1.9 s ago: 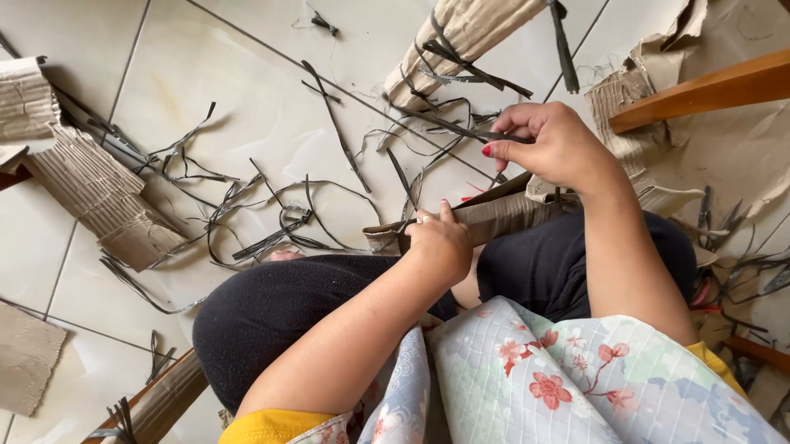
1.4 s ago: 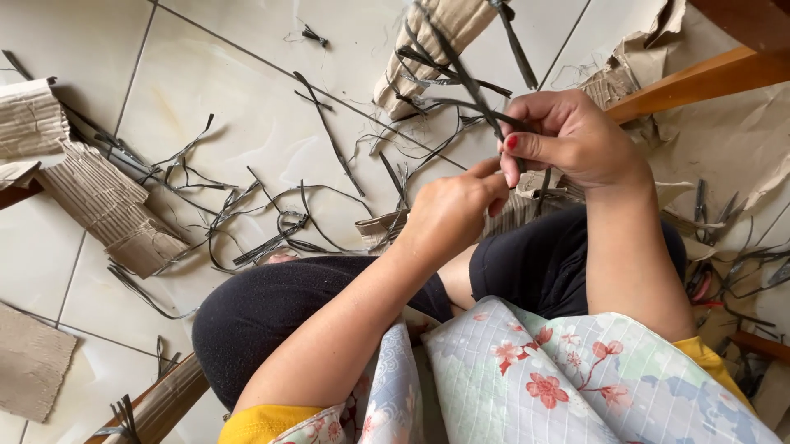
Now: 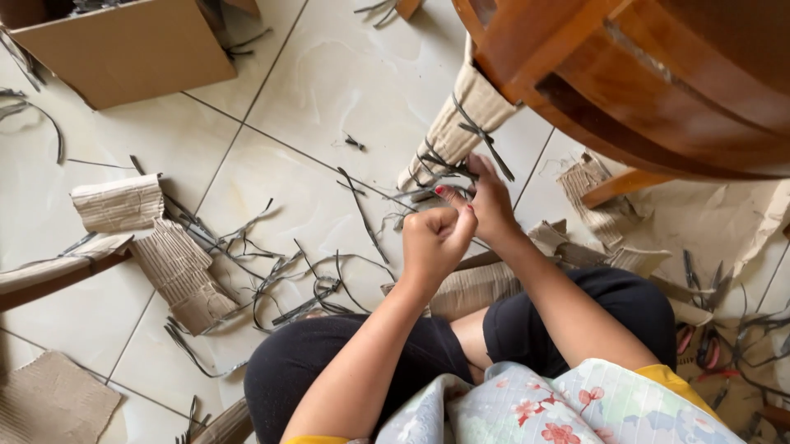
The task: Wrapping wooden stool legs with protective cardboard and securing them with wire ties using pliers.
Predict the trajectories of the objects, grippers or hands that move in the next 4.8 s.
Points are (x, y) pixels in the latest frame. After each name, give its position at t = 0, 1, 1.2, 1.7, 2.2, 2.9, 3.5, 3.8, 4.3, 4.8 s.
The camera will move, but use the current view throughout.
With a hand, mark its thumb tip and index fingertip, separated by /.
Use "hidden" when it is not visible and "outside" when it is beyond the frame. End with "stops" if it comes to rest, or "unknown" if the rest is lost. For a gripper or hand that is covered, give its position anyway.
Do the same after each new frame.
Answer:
bunch of dark ties: (454, 189) (410, 164) (392, 152) (431, 191) (508, 260) (515, 223) (435, 246) (410, 273) (444, 209) (437, 220)
long folded cardboard strip: (469, 286) (469, 286) (469, 286) (469, 286) (469, 286) (498, 292) (447, 296) (433, 298) stops
left hand: (467, 213)/(434, 250) (415, 169)/(391, 144) (401, 157)/(375, 130) (427, 198)/(411, 182) (472, 265)/(467, 243) (460, 320)/(449, 302) (481, 336)/(472, 310) (488, 333)/(479, 312) (483, 340)/(474, 304) (482, 337)/(472, 305)
right hand: (429, 192)/(456, 159) (425, 168)/(420, 157) (403, 157)/(402, 147) (427, 204)/(427, 200) (525, 271)/(523, 268) (517, 230)/(513, 224) (433, 248)/(431, 240) (410, 281)/(421, 263) (434, 216)/(433, 224) (432, 230)/(434, 227)

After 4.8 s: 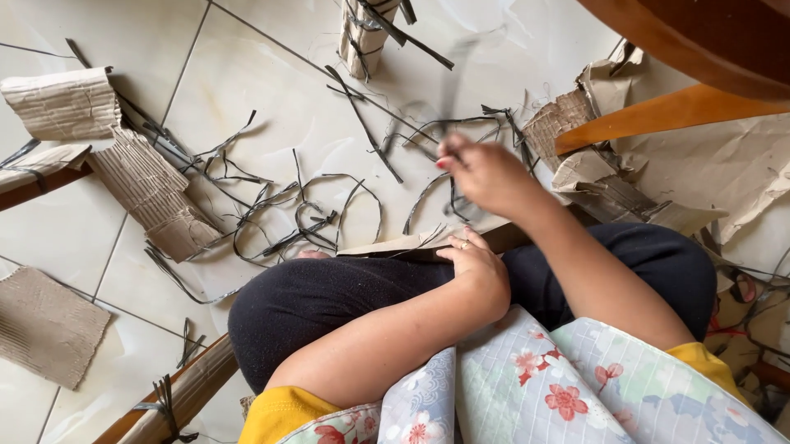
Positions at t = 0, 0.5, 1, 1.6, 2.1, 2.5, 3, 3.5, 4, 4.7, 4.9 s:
wooden stool: (704, 37) (704, 37) (704, 37) (704, 37) (704, 37) (704, 37) (704, 37) outside outside outside outside
bunch of dark ties: (451, 150) (445, 149) (485, 193) (507, 116) (445, 196) (502, 117) (664, 141) (582, 115) (531, 122) (448, 115) (427, 124)
long folded cardboard strip: (444, 243) (446, 241) (450, 238) (453, 239) (441, 241) (454, 240) (523, 235) (513, 279) stops
left hand: (485, 283)/(477, 248) (492, 278)/(481, 248) (487, 280)/(479, 248) (483, 290)/(478, 251) (487, 281)/(477, 251) (488, 286)/(482, 249) (486, 262)/(465, 238) (494, 221)/(498, 198) (479, 222)/(486, 173) (474, 163)/(476, 144) (463, 159)/(456, 135)
right hand: (444, 163)/(446, 159) (439, 150)/(434, 139) (483, 213)/(502, 197) (478, 111)/(480, 137) (449, 206)/(461, 202) (475, 120)/(489, 139) (657, 162)/(674, 183) (614, 100)/(660, 135) (578, 115)/(625, 151) (467, 133)/(527, 145) (455, 141)/(501, 147)

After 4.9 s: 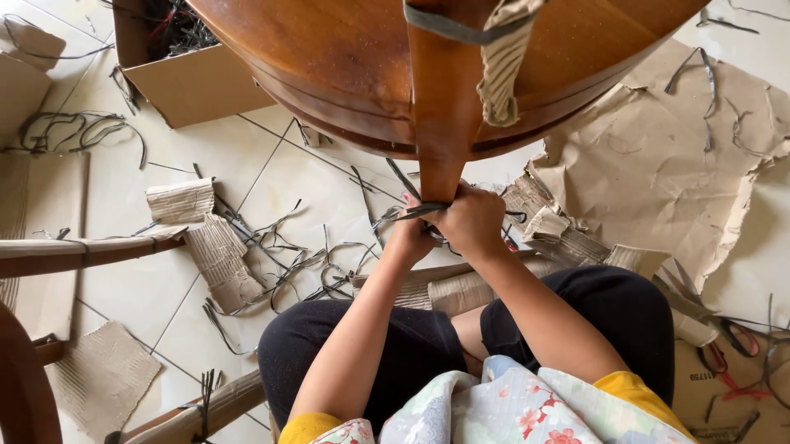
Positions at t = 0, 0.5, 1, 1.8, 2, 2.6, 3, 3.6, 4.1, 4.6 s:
wooden stool: (438, 68) (430, 78) (450, 101) stops
bunch of dark ties: (422, 210) (418, 209) (459, 239) (465, 240) (470, 240) (499, 218) (519, 194) stops
single dark tie: hidden hidden hidden hidden hidden (485, 234) (550, 293) (559, 239) (551, 218) (609, 216)
curled cardboard piece: (568, 237) (568, 237) (568, 237) (568, 237) (568, 237) (568, 237) (568, 237) (568, 237) (553, 215) (574, 217)
left hand: (438, 225)/(432, 210) (443, 222)/(434, 185) (430, 267)/(422, 239) (423, 251)/(426, 245) (437, 252)/(441, 248) (473, 244)/(475, 241) (519, 281)/(520, 279) (526, 252)/(530, 238) (545, 235)/(539, 223) (547, 196)/(555, 207)
right hand: (415, 205)/(447, 207) (424, 221)/(452, 201) (478, 253)/(475, 244) (475, 276)/(464, 230) (460, 250)/(454, 226) (498, 218)/(518, 248) (578, 322)/(619, 306) (599, 242)/(634, 263) (559, 247)/(567, 219) (592, 221)/(595, 227)

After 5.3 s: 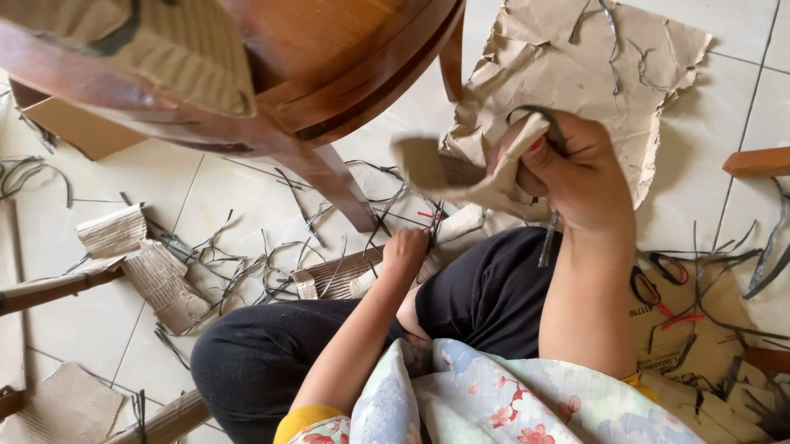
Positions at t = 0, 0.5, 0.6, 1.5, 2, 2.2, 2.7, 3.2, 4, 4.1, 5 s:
single dark tie: (543, 123) (467, 132) (419, 142) (388, 228) (426, 195) (412, 213) (398, 185) (394, 190) (378, 225) (389, 235) (395, 196)
curled cardboard piece: (475, 173) (390, 225) (324, 244) (305, 212) (312, 208) (316, 209) (230, 221) (183, 224) stops
left hand: (429, 233)/(417, 243) (346, 244)/(339, 222) (342, 233)/(320, 203) (327, 220)/(316, 213) (333, 223)/(319, 212) (338, 222)/(314, 214) (344, 219)/(330, 199) (363, 256)/(343, 246) (365, 259)/(371, 234) (376, 262)/(385, 236) (339, 225)/(342, 228)
right hand: (528, 129)/(503, 156) (453, 154)/(448, 175) (408, 171)/(409, 187) (381, 231)/(375, 231) (426, 201)/(429, 192) (403, 211)/(409, 209) (374, 217)/(390, 194) (361, 225)/(386, 190) (395, 231)/(428, 254) (411, 245)/(443, 262) (447, 189)/(446, 178)

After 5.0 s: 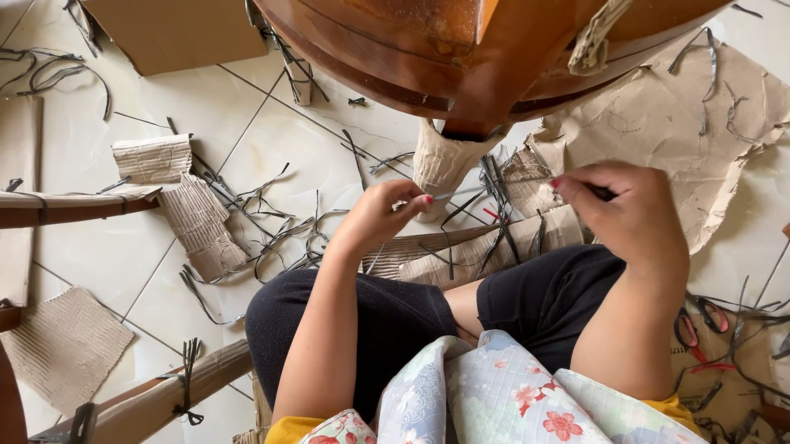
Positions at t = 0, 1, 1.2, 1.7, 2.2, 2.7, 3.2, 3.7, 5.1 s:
single dark tie: (500, 185) (412, 127) (410, 136) (461, 174) (486, 170) (483, 178) (481, 174) (470, 163) (460, 160)
left hand: (429, 203)/(426, 205) (385, 125)/(404, 111) (401, 146)/(402, 136) (445, 180)/(459, 178) (471, 166)/(470, 159) (473, 174)/(486, 162) (464, 175)/(482, 168) (465, 158)/(460, 155) (437, 175)/(445, 189)
right hand: (565, 189)/(564, 178) (501, 133)/(499, 150) (521, 140)/(518, 131) (491, 164)/(488, 162) (492, 190)/(481, 191) (486, 202)/(483, 185) (481, 185)/(485, 166) (496, 168)/(465, 168) (514, 130)/(511, 139)

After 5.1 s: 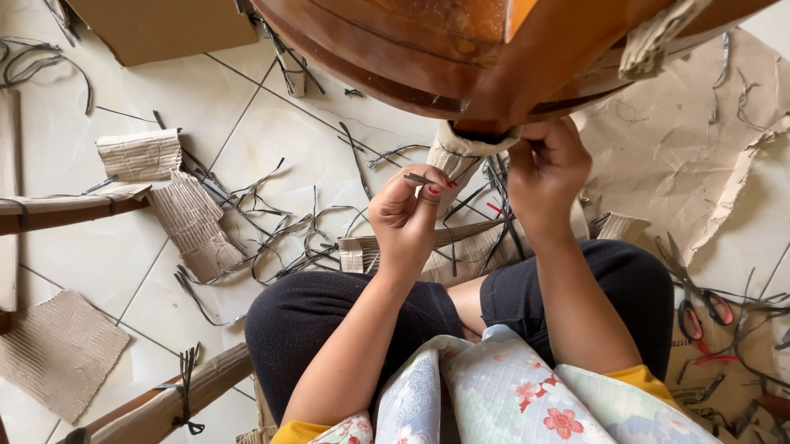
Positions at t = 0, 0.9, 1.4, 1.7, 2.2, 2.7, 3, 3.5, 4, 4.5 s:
single dark tie: (463, 160) (499, 143) (495, 146) (497, 156) (499, 167) (497, 172) (498, 168) (489, 161) stops
left hand: (439, 178)/(447, 192) (474, 165)/(490, 169) (477, 172)/(490, 172) (481, 158)/(481, 153) (485, 163)/(489, 167) (482, 176)/(500, 164) (477, 174)/(498, 164) (481, 162)/(490, 156) (489, 201)/(493, 184) (472, 178)/(462, 171)
right hand: (518, 128)/(515, 138) (502, 129)/(503, 134) (504, 133)/(507, 134) (517, 161)/(517, 162) (506, 194)/(504, 201) (504, 190)/(508, 171) (509, 163)/(509, 155) (497, 155)/(499, 160) (498, 166)/(487, 166) (497, 160)/(485, 165)

